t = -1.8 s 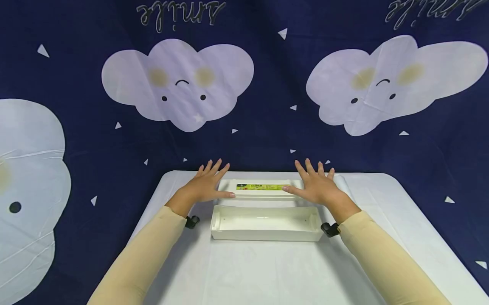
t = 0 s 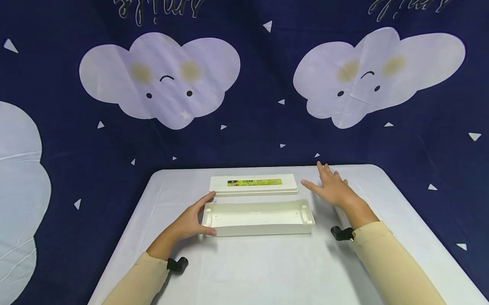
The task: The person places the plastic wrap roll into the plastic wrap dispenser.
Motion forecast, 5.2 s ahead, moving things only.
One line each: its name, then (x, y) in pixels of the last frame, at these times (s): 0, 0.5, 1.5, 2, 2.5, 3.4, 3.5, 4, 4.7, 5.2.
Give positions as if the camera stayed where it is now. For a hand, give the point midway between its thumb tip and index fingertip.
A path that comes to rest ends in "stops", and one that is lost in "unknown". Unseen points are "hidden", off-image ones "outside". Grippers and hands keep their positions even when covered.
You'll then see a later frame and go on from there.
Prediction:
plastic wrap roll: (343, 212) (343, 212) (343, 212) (343, 212) (342, 208) (341, 208) (341, 207) (344, 207) (342, 204) (337, 201)
right hand: (313, 171) (328, 174) (341, 189) (341, 195) (340, 200) (341, 202) (342, 202) (343, 200) (340, 196) (335, 192)

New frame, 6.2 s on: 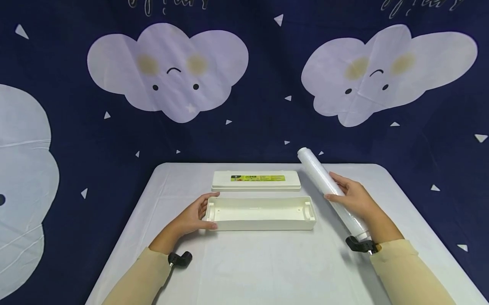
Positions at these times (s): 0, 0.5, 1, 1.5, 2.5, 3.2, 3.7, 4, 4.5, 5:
plastic wrap roll: (332, 193) (326, 192) (319, 192) (313, 192) (302, 193) (294, 193) (287, 195) (284, 195) (279, 197) (273, 200)
right hand: (328, 184) (321, 183) (316, 184) (308, 186) (296, 189) (290, 190) (284, 193) (281, 194) (277, 198) (273, 200)

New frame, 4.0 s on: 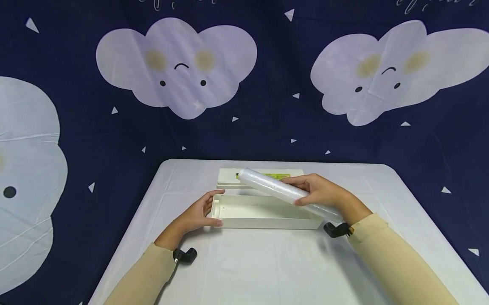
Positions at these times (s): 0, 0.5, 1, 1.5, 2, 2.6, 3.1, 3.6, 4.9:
plastic wrap roll: (290, 194) (285, 196) (280, 199) (275, 202) (271, 206) (268, 208) stops
right hand: (288, 193) (283, 196) (279, 199) (276, 202) (271, 206) (266, 209) stops

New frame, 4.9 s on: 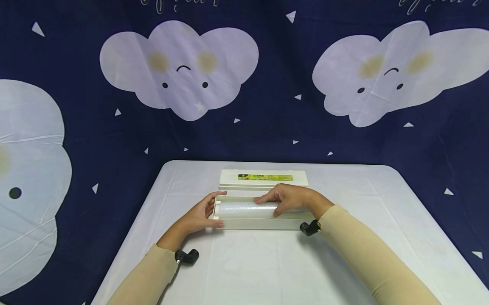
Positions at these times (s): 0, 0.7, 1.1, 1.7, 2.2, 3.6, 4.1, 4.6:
right hand: (265, 211) (266, 212) (267, 211) (277, 201) (292, 196) (309, 208) stops

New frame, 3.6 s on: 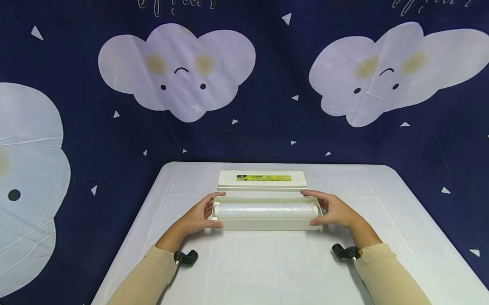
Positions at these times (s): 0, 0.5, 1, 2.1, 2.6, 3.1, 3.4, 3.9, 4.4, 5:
left hand: (224, 210) (223, 209) (213, 188) (223, 178) stops
right hand: (308, 208) (308, 208) (308, 209) (308, 209) (308, 209) (308, 209) (312, 197) (310, 177) (303, 176) (300, 180)

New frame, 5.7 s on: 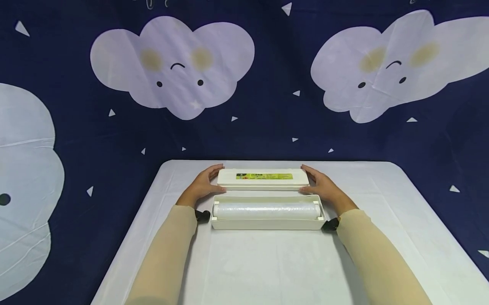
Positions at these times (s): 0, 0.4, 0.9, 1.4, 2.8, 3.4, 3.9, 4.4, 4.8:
white dispenser lid with yellow-green label: (263, 177) (263, 176) (263, 173) (263, 173) (265, 174) (265, 181) (266, 189) (267, 198) (267, 204)
left hand: (224, 178) (223, 177) (222, 175) (221, 174) (223, 176) (220, 183) (219, 190) (218, 199) (218, 205)
right hand: (302, 178) (303, 175) (306, 171) (308, 172) (308, 173) (311, 180) (313, 189) (317, 198) (318, 204)

